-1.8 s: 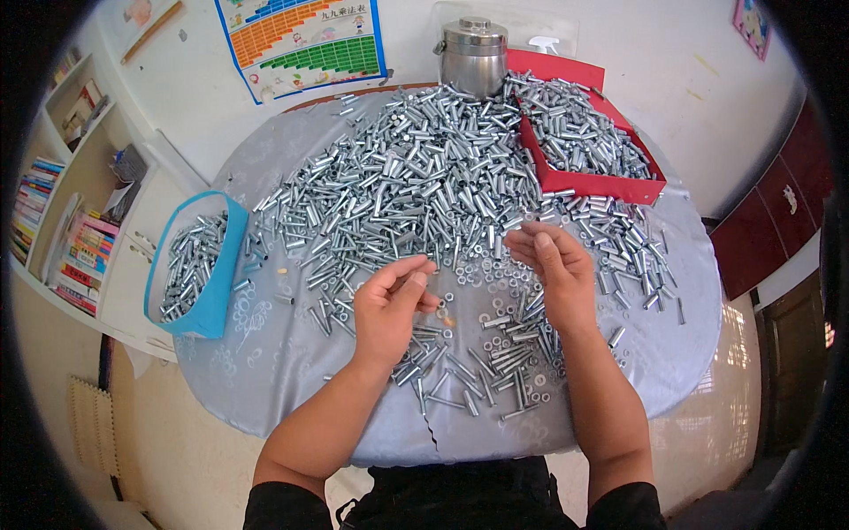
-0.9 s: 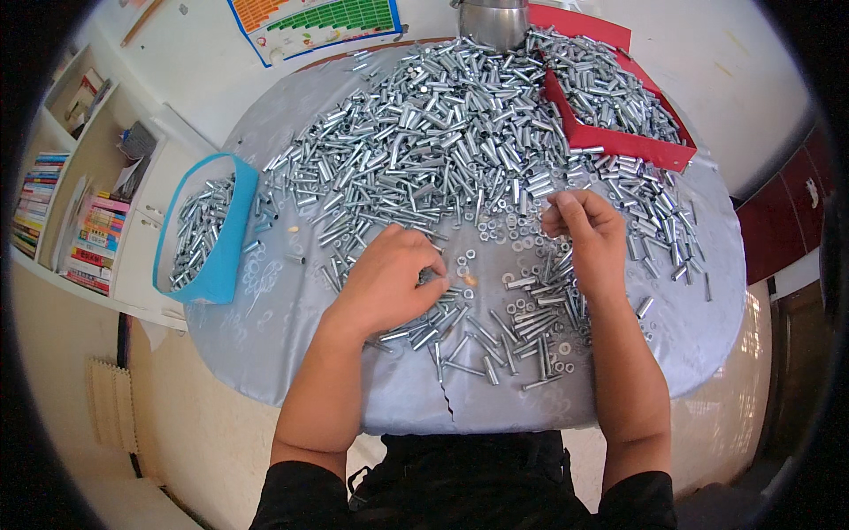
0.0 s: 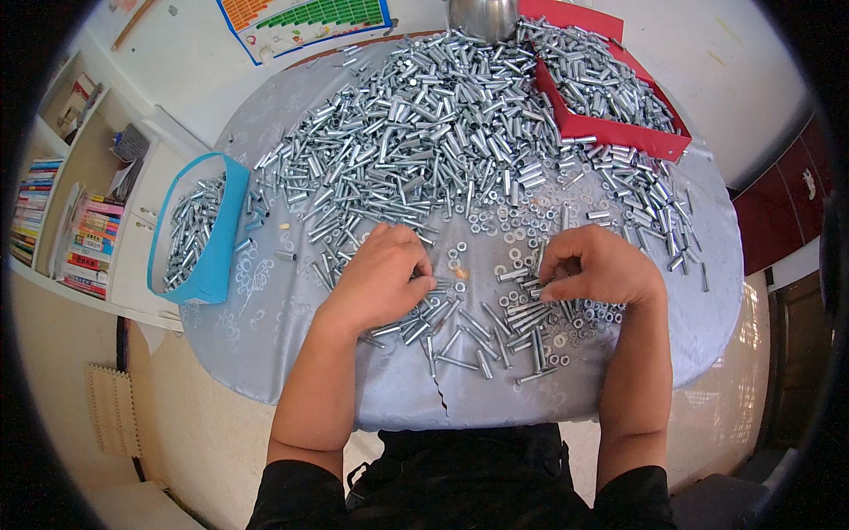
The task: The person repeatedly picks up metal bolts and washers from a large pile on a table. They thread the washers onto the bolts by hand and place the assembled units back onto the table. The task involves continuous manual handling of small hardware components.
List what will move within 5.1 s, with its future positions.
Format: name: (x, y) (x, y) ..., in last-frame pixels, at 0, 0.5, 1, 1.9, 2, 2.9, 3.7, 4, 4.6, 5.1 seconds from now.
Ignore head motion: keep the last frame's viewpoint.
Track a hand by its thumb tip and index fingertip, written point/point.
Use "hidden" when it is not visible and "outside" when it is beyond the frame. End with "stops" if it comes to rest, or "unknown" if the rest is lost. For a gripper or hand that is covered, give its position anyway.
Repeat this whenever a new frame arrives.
silver bolt: (440, 282) (457, 236) (463, 239) (466, 243) (465, 231) stops
silver metal sleeve: (533, 284) (529, 230) (499, 221) (468, 241) (462, 231) (462, 223) stops
flat metal washer: hidden hidden hidden hidden hidden (495, 217) (489, 226) (487, 227) (477, 223) hidden
left hand: (429, 283)/(424, 275) (444, 244)/(444, 238) (454, 247)/(458, 237) (460, 259)/(467, 230) (452, 241)/(459, 224) (445, 231)/(450, 217) (452, 238)/(457, 225) (454, 238)/(461, 226) (448, 233)/(453, 221) (448, 234)/(455, 221)
right hand: (551, 298)/(550, 279) (536, 243)/(530, 230) (513, 222)/(511, 209) (497, 248)/(495, 236) (510, 227)/(511, 219) (504, 227)/(503, 218) (497, 234)/(497, 229) (502, 228)/(499, 220) (545, 200)/(547, 193) (542, 216)/(539, 208)

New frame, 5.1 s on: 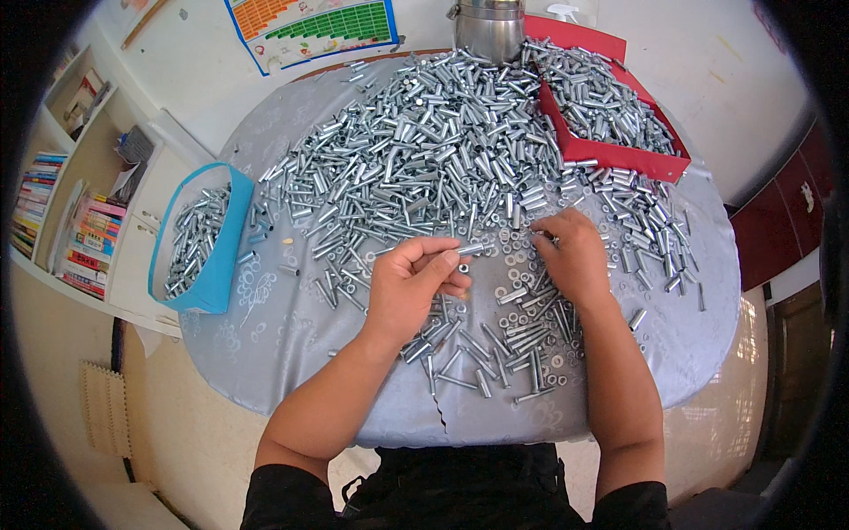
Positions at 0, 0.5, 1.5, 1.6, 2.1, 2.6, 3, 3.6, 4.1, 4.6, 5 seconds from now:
silver bolt: (470, 248) (471, 249) (472, 250) (472, 250) (476, 256) (483, 264) (466, 245) (471, 248) (477, 253) stops
silver metal sleeve: (468, 248) (469, 249) (470, 250) (470, 250) (475, 256) (482, 264) (464, 245) (468, 248) (474, 253) stops
right hand: (542, 238)/(539, 230) (532, 241)/(524, 227) (515, 269)/(515, 261) (515, 264)/(515, 257) (503, 264)/(503, 252) (502, 276)/(505, 262) (508, 264)/(510, 250) (510, 258)/(513, 244) (501, 260)/(506, 248) (498, 263)/(500, 255) (503, 241)/(502, 256)

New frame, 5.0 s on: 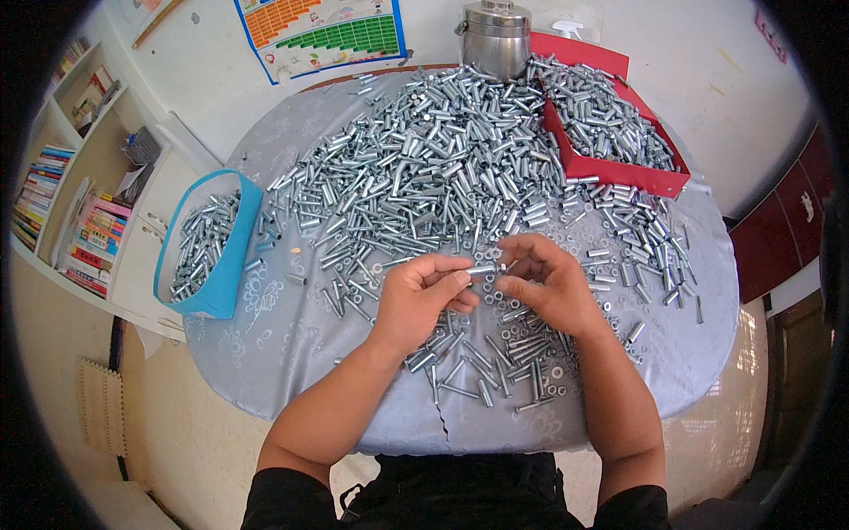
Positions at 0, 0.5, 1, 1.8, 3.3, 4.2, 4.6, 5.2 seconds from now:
left hand: (463, 275)/(470, 264) (462, 276)/(469, 265) (462, 276)/(469, 265) (462, 275)/(469, 266) (432, 258)/(440, 247) (441, 273)/(447, 261) (437, 305)/(449, 298) (439, 274)/(438, 263)
right hand: (506, 256)/(505, 270) (504, 273)/(508, 283) (504, 276)/(502, 270) (501, 274)/(500, 269) (533, 256)/(522, 261) (550, 230)/(539, 240) (562, 224)/(550, 232) (560, 224)/(550, 233)

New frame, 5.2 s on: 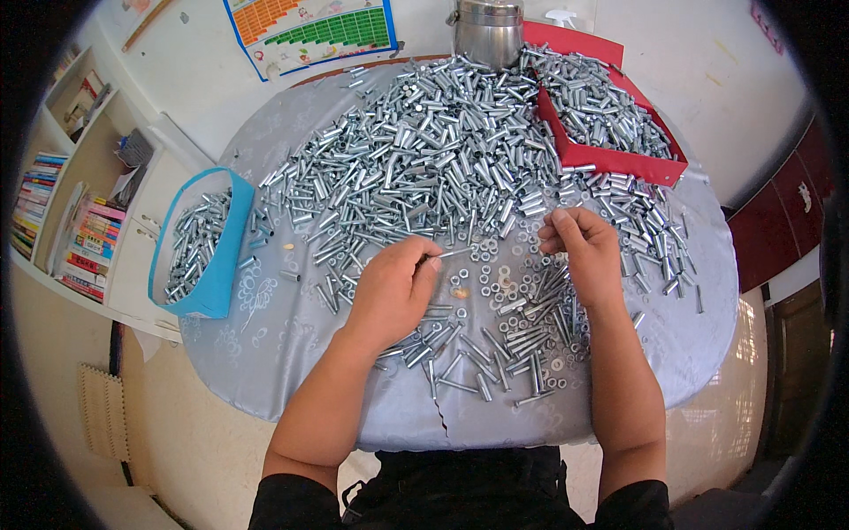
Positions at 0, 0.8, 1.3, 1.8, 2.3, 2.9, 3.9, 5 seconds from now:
silver bolt: (452, 253) (459, 254) (468, 264) (466, 258) (468, 262) (462, 252) stops
silver metal sleeve: hidden (506, 217) (519, 239) (505, 247) (489, 257) (461, 252) stops
left hand: (435, 266)/(433, 255) (439, 264)/(438, 255) (452, 273)/(453, 265) (450, 267)/(452, 261) (454, 271)/(456, 264) (449, 264)/(455, 250) stops
right hand: (557, 213)/(547, 223) (522, 243)/(511, 227) (532, 233)/(524, 221) (520, 242)/(513, 232) (508, 256)/(504, 247) (553, 220)/(550, 216) (524, 251)/(527, 243) (545, 228)/(547, 222)

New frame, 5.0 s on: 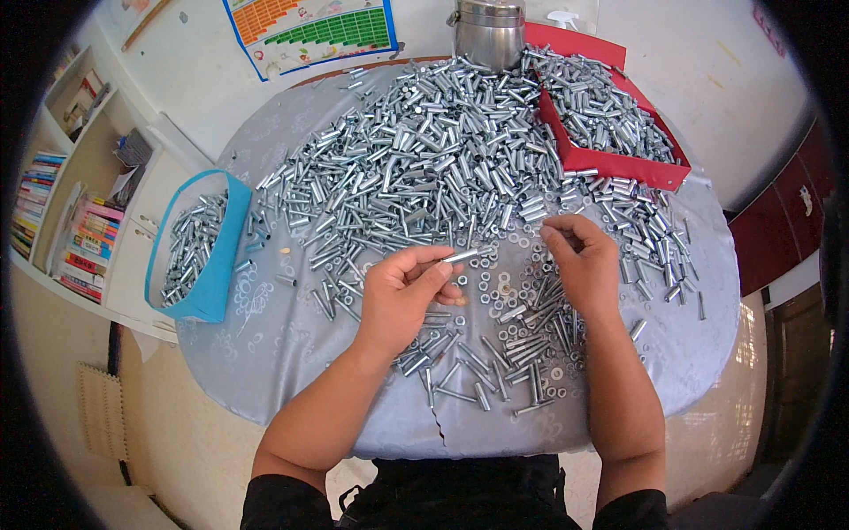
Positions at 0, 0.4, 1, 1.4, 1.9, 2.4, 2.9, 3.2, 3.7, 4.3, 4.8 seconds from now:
small hex nut: hidden hidden hidden hidden hidden hidden hidden (517, 270) (508, 253) (510, 256) (500, 263)
right hand: (546, 234)/(547, 228) (546, 251)/(545, 243) (539, 263)/(535, 258) (536, 267)/(531, 261) (513, 259)/(512, 257) (502, 267)/(500, 260) (533, 256)/(534, 247) (524, 278)/(527, 270) (513, 260)/(518, 255) (514, 266)/(513, 243) (502, 275)/(500, 255)

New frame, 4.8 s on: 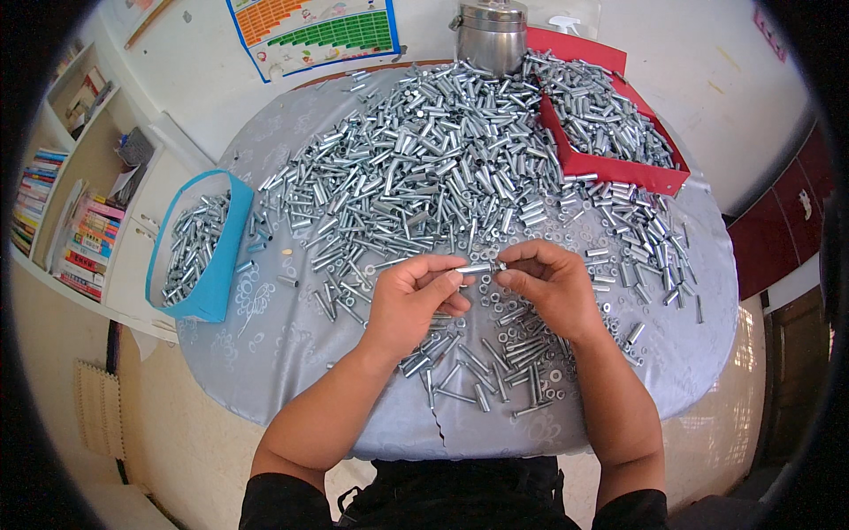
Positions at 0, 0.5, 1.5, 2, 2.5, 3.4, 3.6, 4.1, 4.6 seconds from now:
left hand: (455, 275)/(462, 262) (456, 276)/(463, 263) (458, 280)/(466, 266) (458, 278)/(467, 265) (458, 279)/(467, 266) (459, 281)/(466, 269) (459, 282)/(466, 268) (444, 273)/(446, 249) (432, 262)/(435, 244)
right hand: (503, 278)/(501, 258) (503, 278)/(501, 260) (507, 271)/(507, 275) (508, 267)/(505, 271) (503, 280)/(504, 276) (503, 279)/(501, 273) (501, 280)/(497, 278) (510, 292)/(507, 289) (560, 227)/(544, 214)

